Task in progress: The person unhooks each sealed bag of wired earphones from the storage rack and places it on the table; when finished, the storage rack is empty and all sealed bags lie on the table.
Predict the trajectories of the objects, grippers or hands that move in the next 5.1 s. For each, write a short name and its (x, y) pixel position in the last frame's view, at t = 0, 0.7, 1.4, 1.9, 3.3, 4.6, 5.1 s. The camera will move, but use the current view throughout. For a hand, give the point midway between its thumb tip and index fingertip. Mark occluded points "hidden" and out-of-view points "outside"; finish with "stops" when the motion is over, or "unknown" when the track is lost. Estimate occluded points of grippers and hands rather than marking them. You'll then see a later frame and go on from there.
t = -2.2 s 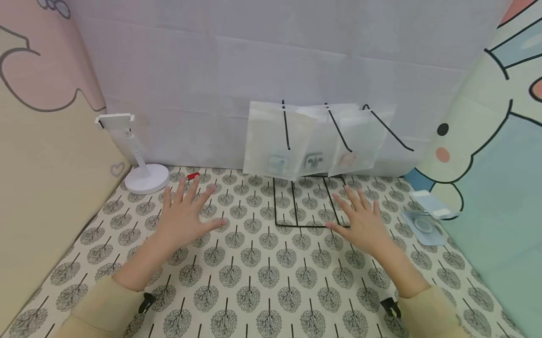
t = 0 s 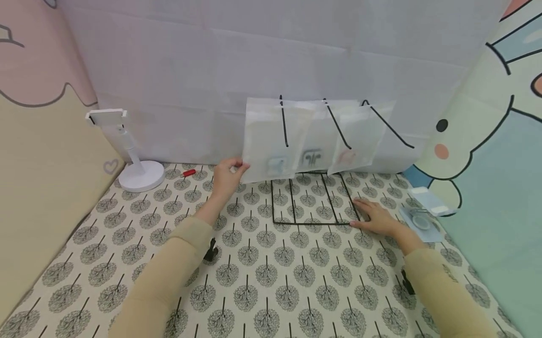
sealed bag of light blue earphones: (273, 143) (263, 146) (256, 146) (248, 149) (231, 181) (144, 223) (117, 250)
left hand: (246, 165) (234, 164) (223, 159) (218, 158) (184, 189) (109, 236) (83, 255)

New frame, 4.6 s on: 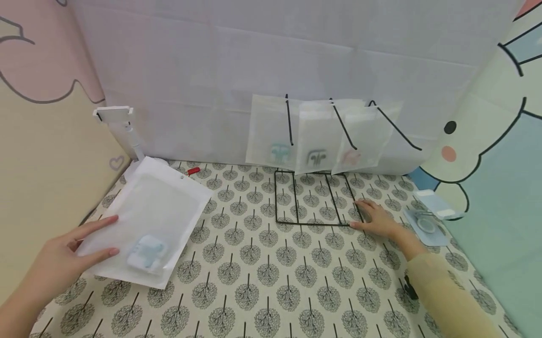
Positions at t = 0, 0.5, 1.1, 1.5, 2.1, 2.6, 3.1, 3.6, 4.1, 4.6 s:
sealed bag of light blue earphones: (147, 222) (119, 248) (102, 266) (100, 271) (106, 270) (100, 267) stops
left hand: (113, 232) (87, 250) (77, 266) (78, 278) (82, 273) (116, 229) (169, 185) (213, 150) (249, 148) (255, 145)

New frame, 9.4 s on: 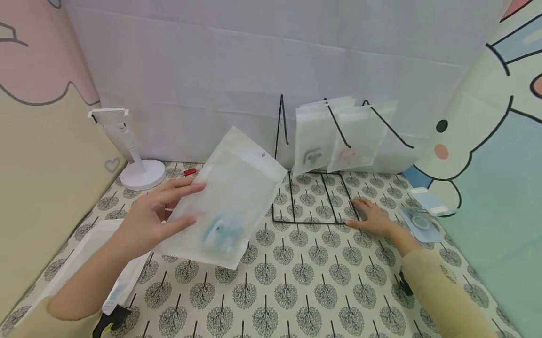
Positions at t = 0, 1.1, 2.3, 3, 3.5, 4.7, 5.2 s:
sealed bag of teal earphones: (224, 199) (191, 250) (189, 265) (173, 253) stops
left hand: (198, 203) (173, 249) (166, 273) (168, 261) (203, 220) (289, 157) (295, 154)

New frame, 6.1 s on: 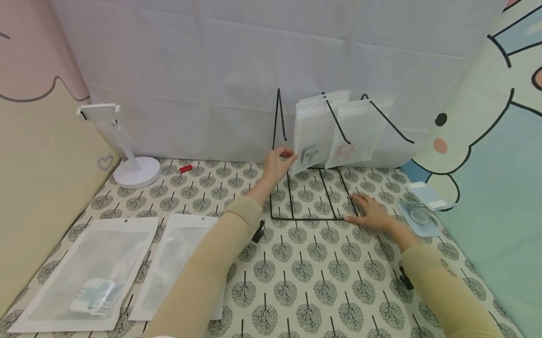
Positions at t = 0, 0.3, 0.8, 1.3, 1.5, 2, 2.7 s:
sealed bag of black earphones: (313, 136) (313, 136) (309, 136) (305, 137) (304, 137) (303, 136) (300, 136)
left hand: (295, 155) (293, 156) (289, 157) (284, 153) (282, 151) (278, 148) (272, 140)

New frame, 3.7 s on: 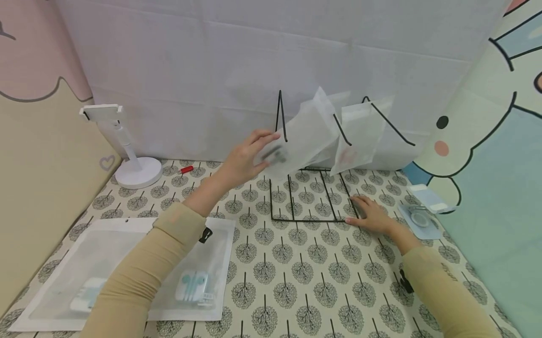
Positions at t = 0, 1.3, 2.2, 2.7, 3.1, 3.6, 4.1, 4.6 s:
sealed bag of black earphones: (302, 137) (291, 140) (296, 147) (300, 151) (301, 154) (298, 160) (285, 176) (252, 209)
left hand: (273, 149) (256, 153) (256, 161) (254, 165) (256, 168) (251, 173) (237, 188) (221, 189)

